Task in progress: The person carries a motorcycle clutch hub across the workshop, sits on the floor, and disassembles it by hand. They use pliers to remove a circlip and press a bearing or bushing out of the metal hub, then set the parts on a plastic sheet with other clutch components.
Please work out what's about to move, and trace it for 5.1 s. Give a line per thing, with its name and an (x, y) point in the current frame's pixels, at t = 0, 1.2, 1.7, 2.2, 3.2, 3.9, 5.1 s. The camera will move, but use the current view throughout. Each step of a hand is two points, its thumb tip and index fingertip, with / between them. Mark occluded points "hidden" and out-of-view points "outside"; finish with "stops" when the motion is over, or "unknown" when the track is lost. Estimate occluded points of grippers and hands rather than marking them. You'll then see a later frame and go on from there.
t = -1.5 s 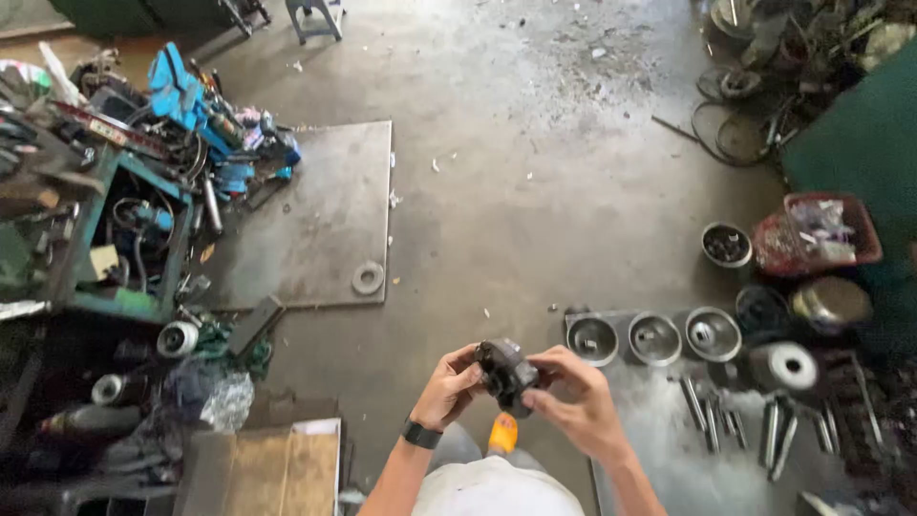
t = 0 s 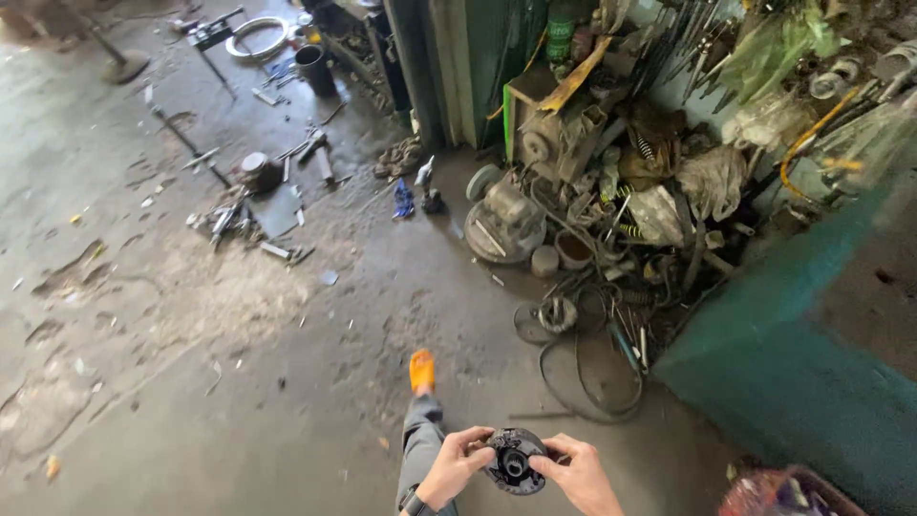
round centrifugal clutch shoe assembly: (516, 462) (517, 277) (529, 287) (538, 296) (510, 262) stops
left hand: (491, 454)/(497, 436) (492, 238)/(487, 232) (504, 234)/(498, 236) (500, 244)/(496, 248) (502, 261)/(503, 262) (502, 258)/(504, 260) (498, 256)/(499, 252)
right hand: (533, 462)/(536, 450) (523, 275)/(530, 278) unknown

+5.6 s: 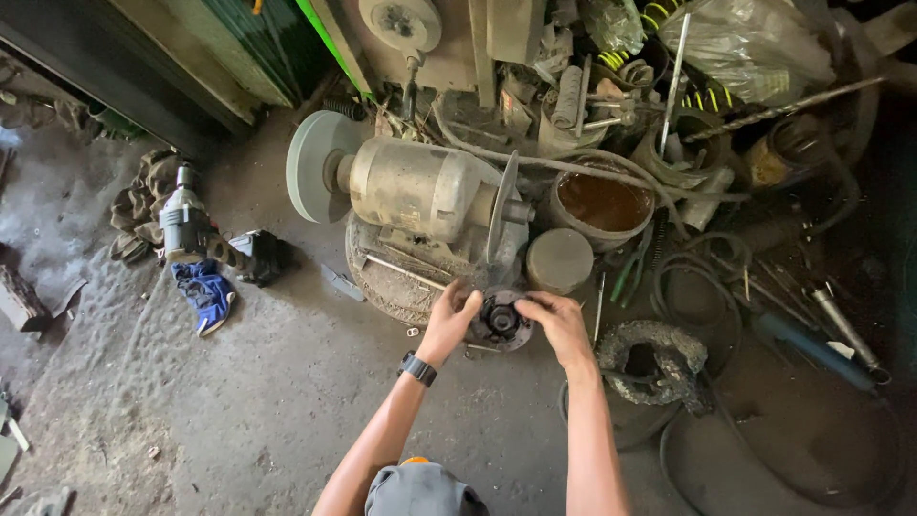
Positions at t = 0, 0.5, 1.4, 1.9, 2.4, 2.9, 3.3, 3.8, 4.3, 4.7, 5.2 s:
round centrifugal clutch shoe assembly: (500, 318) (499, 298) (497, 295) (493, 314) (504, 327) (495, 302) (494, 298) (493, 299) (500, 309) (522, 319) (528, 276)
left hand: (480, 300)/(474, 288) (475, 308)/(479, 307) (472, 306)/(475, 302) (474, 312)/(468, 301) (485, 307)/(480, 290) (475, 300)/(474, 308) (474, 295)/(474, 292) (474, 307)/(470, 299) (481, 318)/(476, 305) (497, 326)/(498, 309) (511, 292)/(519, 281)
right hand: (519, 310)/(515, 300) (524, 294)/(522, 282) (521, 287)/(521, 280) (523, 309)/(520, 290) (516, 317)/(514, 308) (516, 291)/(514, 286) (515, 289)/(517, 282) (520, 296)/(518, 285) (523, 310)/(522, 293) (533, 298)/(534, 289) (542, 293)/(549, 282)

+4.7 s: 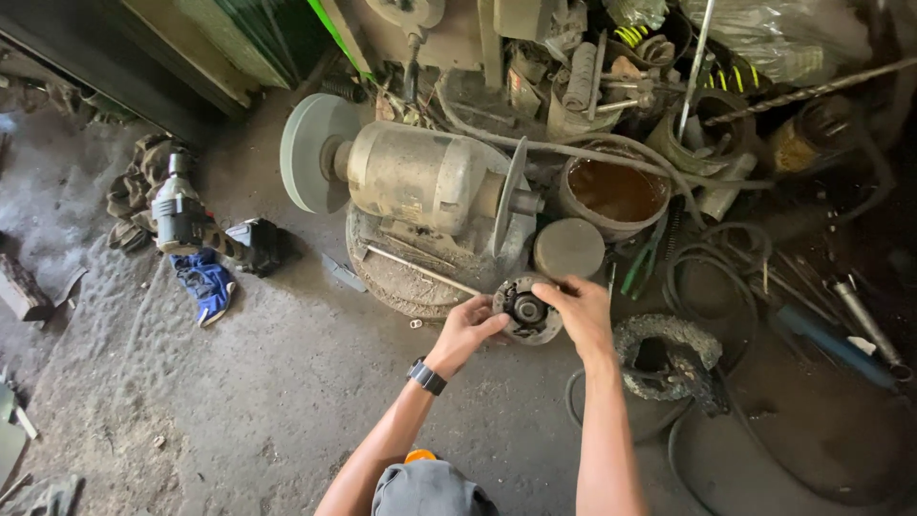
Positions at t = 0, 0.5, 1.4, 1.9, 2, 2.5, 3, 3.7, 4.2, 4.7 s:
round centrifugal clutch shoe assembly: (527, 310) (533, 266) (549, 298) (522, 273) (523, 273) (557, 315) (530, 266) (532, 304) (576, 317) (601, 309)
left hand: (502, 316)/(503, 299) (516, 282)/(524, 270) (527, 306)/(530, 286) (513, 293)/(519, 294) (517, 304)/(521, 306) (532, 323)/(536, 301) (507, 278)/(518, 269) (505, 317)/(520, 311) (398, 240)/(394, 232) (407, 262)/(403, 261)
right hand: (538, 288)/(539, 279) (548, 284)/(556, 272) (567, 269)/(563, 269) (530, 273)/(538, 264) (528, 268)/(545, 258) (548, 291)/(557, 265) (544, 273)/(554, 260) (579, 288)/(553, 278) (638, 308)/(560, 284) (689, 309)/(586, 271)

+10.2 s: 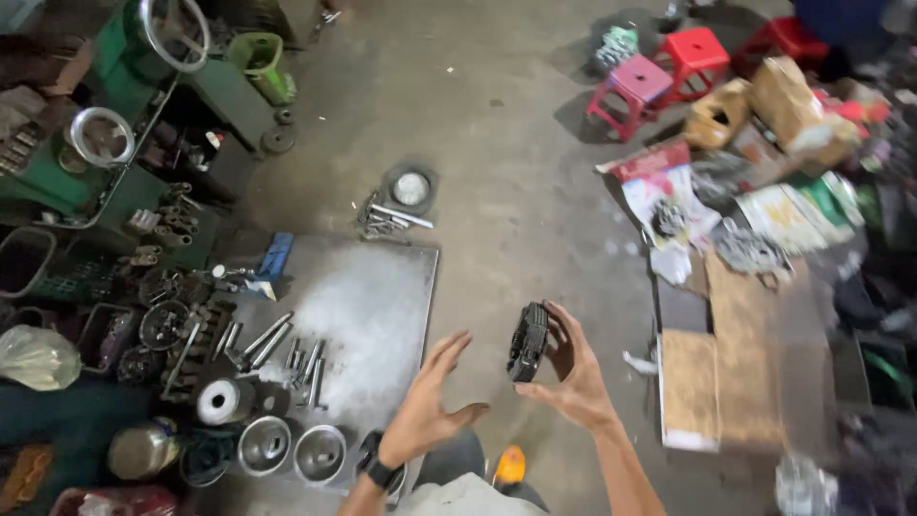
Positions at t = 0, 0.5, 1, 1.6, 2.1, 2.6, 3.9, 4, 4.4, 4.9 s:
round centrifugal clutch shoe assembly: (527, 343) (532, 49) outside outside outside outside outside outside outside outside
left hand: (485, 418)/(470, 336) (479, 134)/(477, 125) outside outside outside outside outside outside outside outside
right hand: (520, 392)/(546, 308) (528, 82)/(541, 24) outside outside outside outside outside outside outside outside

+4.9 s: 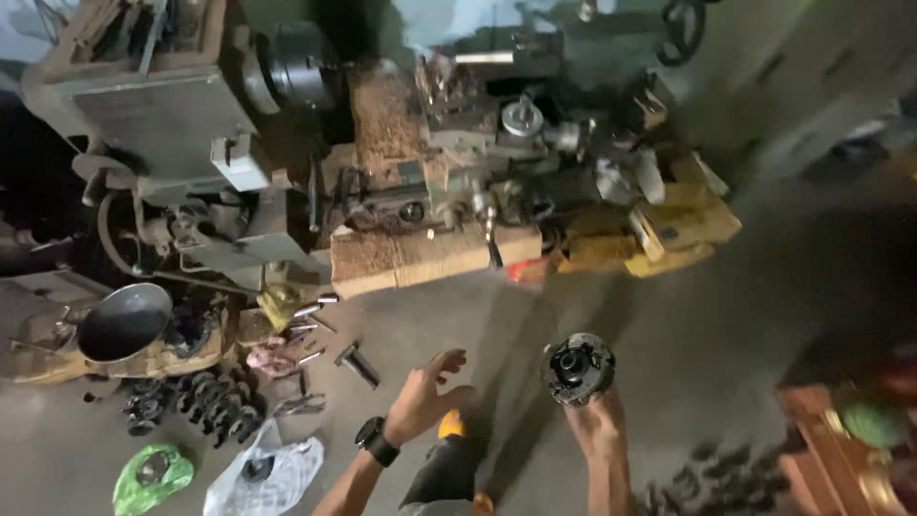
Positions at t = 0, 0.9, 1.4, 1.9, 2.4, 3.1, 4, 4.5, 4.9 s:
round centrifugal clutch shoe assembly: (577, 368) hidden hidden (569, 271) (581, 347) (577, 369) (564, 426) (471, 469) (370, 502)
round steel clutch drum: (521, 119) (515, 110) (566, 82) (591, 266) (620, 362) (610, 385) (612, 457) (455, 502) outside
left hand: (474, 394)/(467, 351) (490, 148)/(489, 134) (556, 164)/(539, 157) (569, 278)/(543, 279) (577, 338)/(554, 340) (575, 354)/(545, 362) (541, 421)/(545, 433) (454, 458)/(447, 458) (417, 477)/(404, 485)

